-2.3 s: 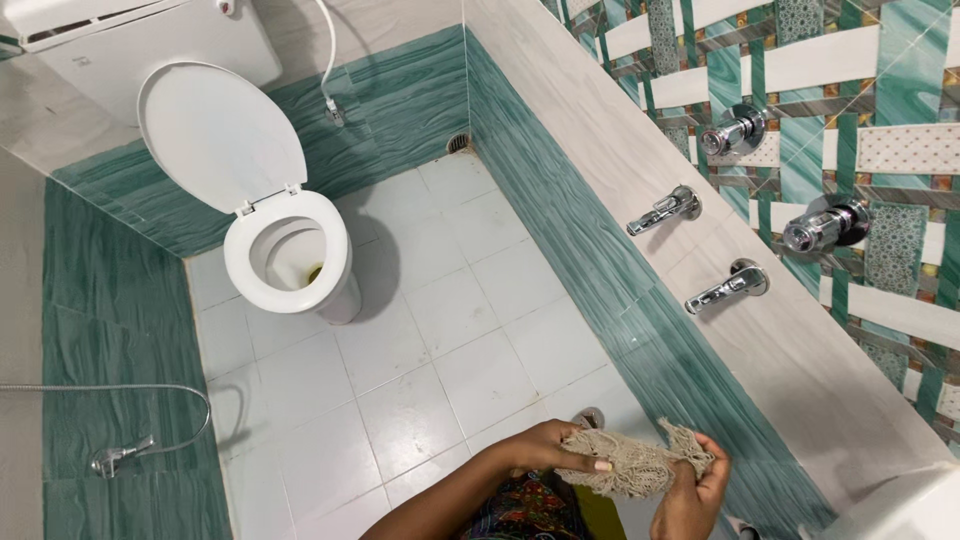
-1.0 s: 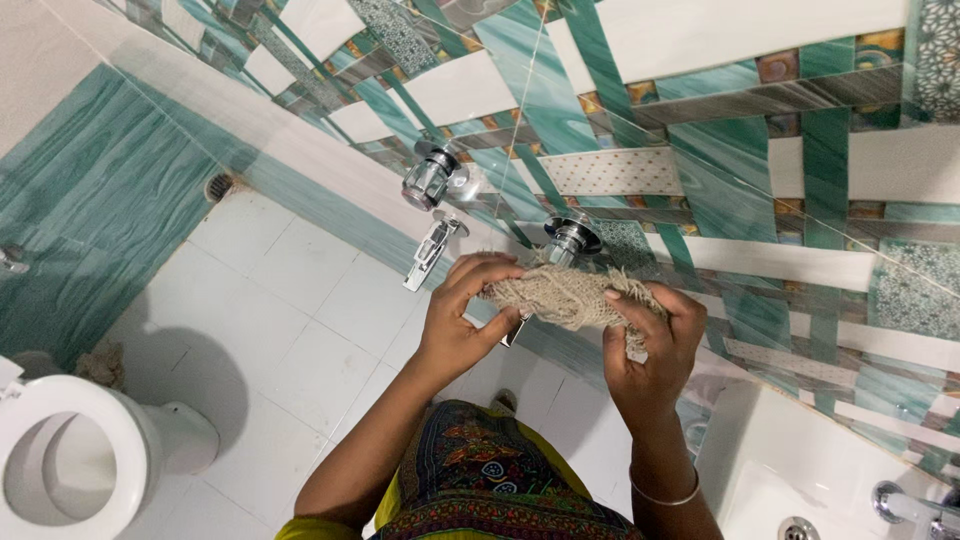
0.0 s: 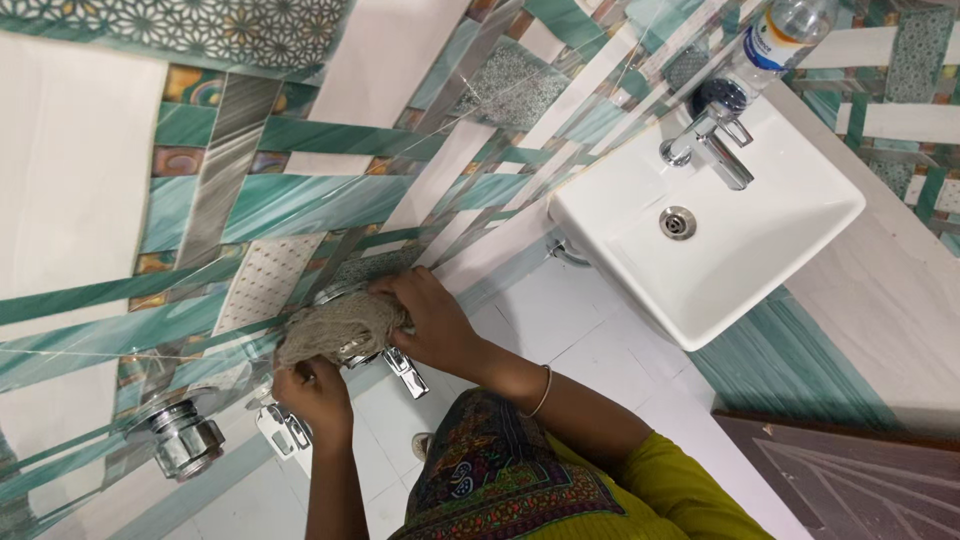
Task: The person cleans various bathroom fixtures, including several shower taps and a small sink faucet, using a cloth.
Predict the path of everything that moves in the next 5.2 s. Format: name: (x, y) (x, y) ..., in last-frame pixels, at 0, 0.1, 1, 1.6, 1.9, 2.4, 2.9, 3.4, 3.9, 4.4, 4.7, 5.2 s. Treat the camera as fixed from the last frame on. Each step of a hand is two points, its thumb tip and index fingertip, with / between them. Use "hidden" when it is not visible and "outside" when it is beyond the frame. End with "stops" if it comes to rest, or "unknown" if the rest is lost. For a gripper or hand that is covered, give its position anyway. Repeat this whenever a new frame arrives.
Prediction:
beige frayed cleaning cloth: (342, 327) (340, 330) (338, 325) (376, 310) (371, 347) (409, 310) (391, 299) (426, 371) (410, 338) (411, 327) (393, 313) (398, 349)
left hand: (307, 349)/(312, 342) (314, 348)/(316, 342) (310, 349)/(309, 337) (351, 349)/(329, 324) (359, 356)/(324, 343) (397, 293)/(366, 276) (380, 285)/(347, 271) (421, 387)/(402, 374) (396, 346)/(377, 337) (408, 340)/(387, 338) (384, 323)/(368, 316) (390, 365)/(368, 357)
right hand: (395, 331)/(377, 287) (386, 334)/(370, 293) (391, 326)/(375, 293) (430, 293)/(388, 273) (410, 356)/(361, 349) (431, 320)/(390, 322) (397, 311)/(368, 313) (445, 373)/(423, 369) (432, 326)/(424, 320) (431, 322)/(430, 310) (416, 300)/(411, 285) (421, 346)/(410, 327)

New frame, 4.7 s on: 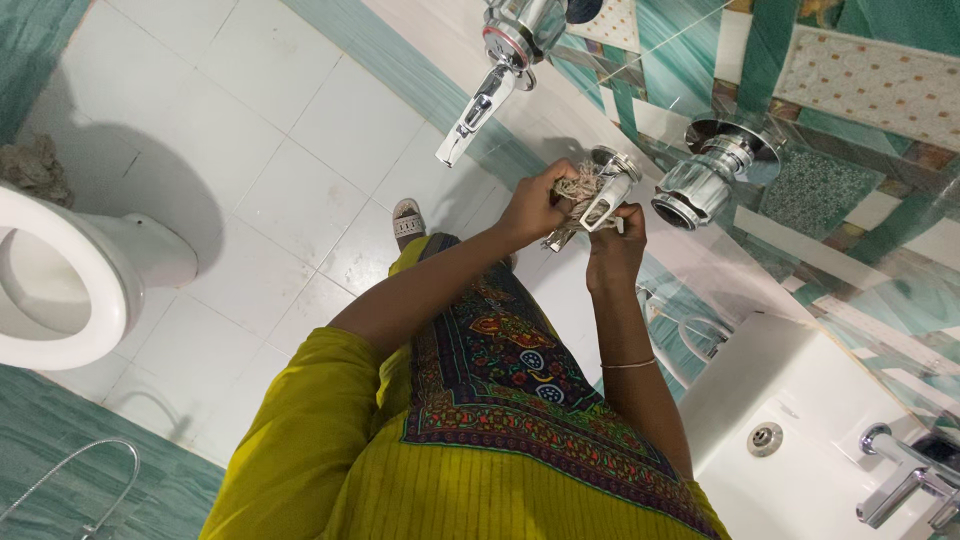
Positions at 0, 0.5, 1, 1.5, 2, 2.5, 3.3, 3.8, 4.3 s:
beige frayed cleaning cloth: (578, 207) (578, 251) (598, 230) (600, 215) (629, 159) (608, 179) (607, 187) (599, 199) (541, 290)
left hand: (568, 202)/(572, 182) (558, 249)/(562, 221) (574, 228)/(588, 205) (572, 215)/(585, 194) (607, 153)/(638, 123) (583, 159)/(591, 147) (577, 165)/(577, 159) (587, 168)/(600, 153) (525, 248)/(531, 221)
right hand: (594, 225)/(615, 217) (582, 272)/(605, 255) (605, 251)/(610, 219) (607, 248)/(613, 212) (651, 214)/(668, 193) (613, 207)/(626, 195) (620, 219)/(630, 193) (610, 217)/(614, 193) (552, 301)/(550, 285)

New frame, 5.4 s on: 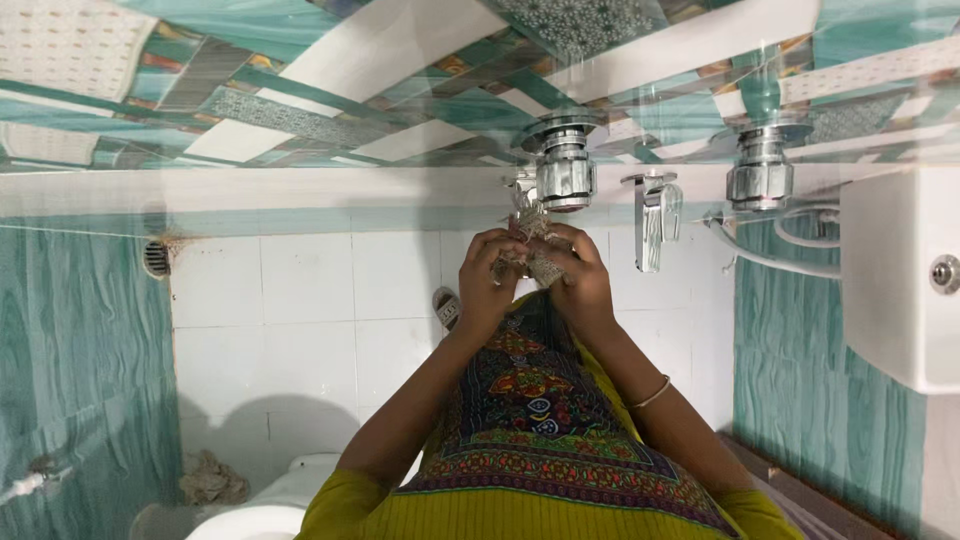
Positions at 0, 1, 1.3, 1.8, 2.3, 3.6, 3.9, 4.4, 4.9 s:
beige frayed cleaning cloth: (533, 252) (540, 284) (524, 251) (553, 301) (526, 210) (595, 276) (643, 151) (595, 141) (601, 152)
left hand: (515, 265)/(518, 244) (515, 282)/(514, 258) (517, 252)/(513, 232) (532, 299)/(531, 283) (508, 207)/(509, 196) (503, 250)/(508, 229) (555, 144)/(566, 126) (524, 150)/(519, 140) (529, 149)/(527, 139)
right hand: (555, 270)/(533, 242) (551, 282)/(557, 267) (560, 250)/(554, 235) (572, 308)/(580, 288) (566, 217)/(570, 208) (628, 290)/(649, 256) (645, 173)/(690, 146) (601, 164)/(632, 124) (605, 166)/(638, 130)

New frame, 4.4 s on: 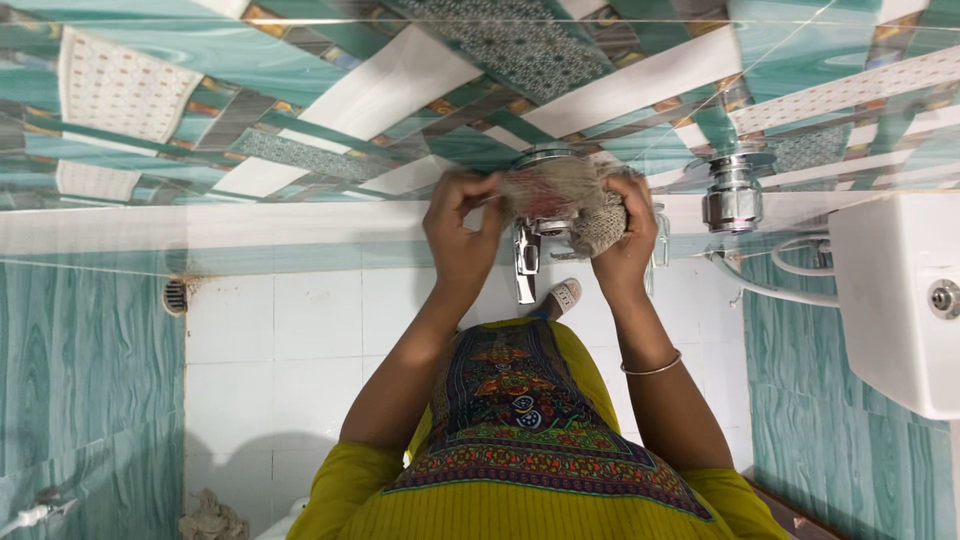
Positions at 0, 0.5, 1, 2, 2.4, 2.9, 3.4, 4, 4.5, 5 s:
beige frayed cleaning cloth: (561, 195) (569, 205) (575, 202) (549, 234) (557, 239) (545, 237) (569, 266) (531, 191) (566, 253) (666, 197)
left hand: (495, 202)/(488, 194) (502, 201)/(499, 192) (513, 182)/(509, 177) (518, 225)/(515, 202) (545, 223)/(531, 203) (535, 252)/(511, 212) (531, 275)/(516, 252) (490, 200)/(488, 194) (529, 240)/(518, 223) (582, 215)/(583, 189)
right hand: (570, 216)/(594, 179) (574, 217)/(601, 185) (584, 204)/(600, 181) (544, 259)/(548, 217) (551, 248)/(566, 211) (556, 256)/(570, 221) (563, 283)/(585, 257) (548, 214)/(562, 177) (580, 277)/(571, 250) (672, 233)/(707, 191)

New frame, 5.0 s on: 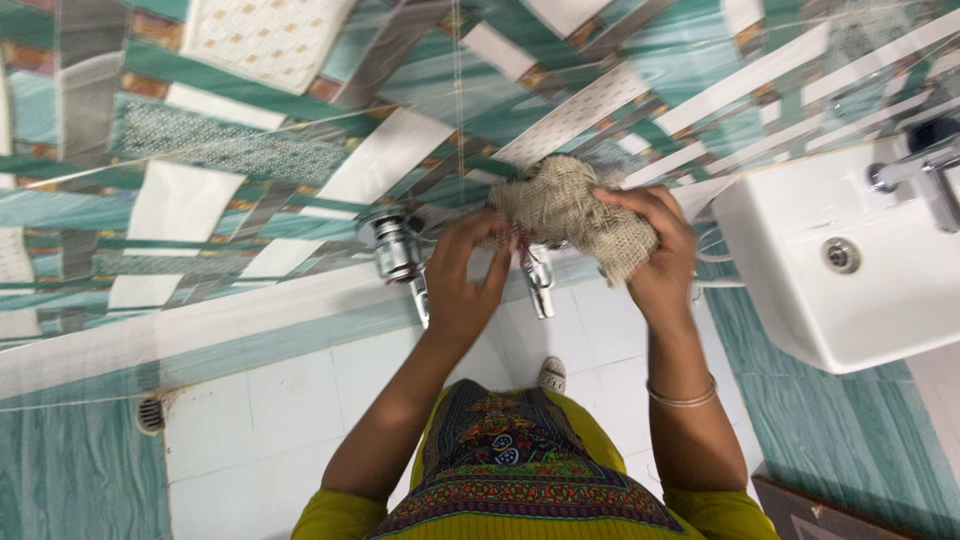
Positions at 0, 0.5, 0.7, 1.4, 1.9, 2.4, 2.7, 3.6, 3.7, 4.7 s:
beige frayed cleaning cloth: (570, 214) (517, 206) (533, 211) (532, 266) (508, 417) (610, 508) outside (878, 274) (908, 291) (892, 262)
left hand: (505, 245)/(497, 225) (479, 228)/(478, 216) (489, 211)/(481, 199) (503, 282)/(504, 265) (482, 409)/(479, 395) (591, 471)/(578, 443) (665, 518)/(651, 492) (849, 305)/(879, 280) (857, 306)/(887, 282) (840, 278)/(864, 254)
right hand: (590, 243)/(603, 201) (528, 213)/(535, 183) (546, 208)/(544, 192) (535, 287)/(552, 256) (524, 412)/(522, 397) (651, 500)/(627, 476) outside/(709, 517) (885, 312)/(890, 281) (897, 314)/(925, 276) (905, 272)/(909, 226)

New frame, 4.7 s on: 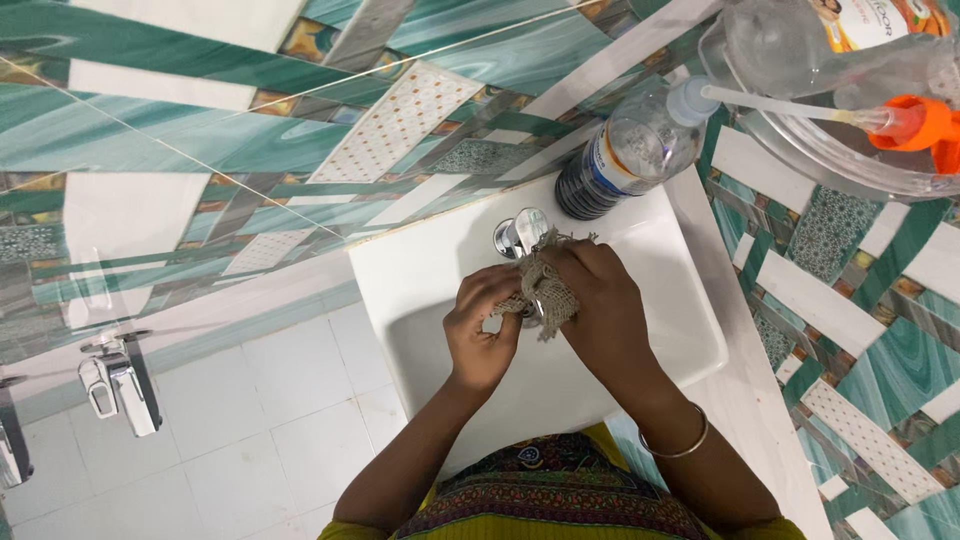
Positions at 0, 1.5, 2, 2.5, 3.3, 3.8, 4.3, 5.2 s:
beige frayed cleaning cloth: (543, 285) (532, 290) (530, 278) (543, 325) (550, 236) (538, 295) (542, 311) (528, 219)
left hand: (512, 298)/(519, 276) (505, 296)/(511, 264) (516, 275)/(508, 260) (511, 310)/(502, 298) (518, 255)/(529, 227) (497, 294)/(497, 273) (488, 302)/(485, 292) (493, 243)/(501, 217)
right hand: (553, 297)/(544, 250) (532, 291)/(543, 259) (548, 284)/(541, 240) (552, 321)/(568, 289) (559, 247)/(547, 202) (567, 304)/(565, 261) (581, 304)/(582, 285) (551, 253)/(548, 216)

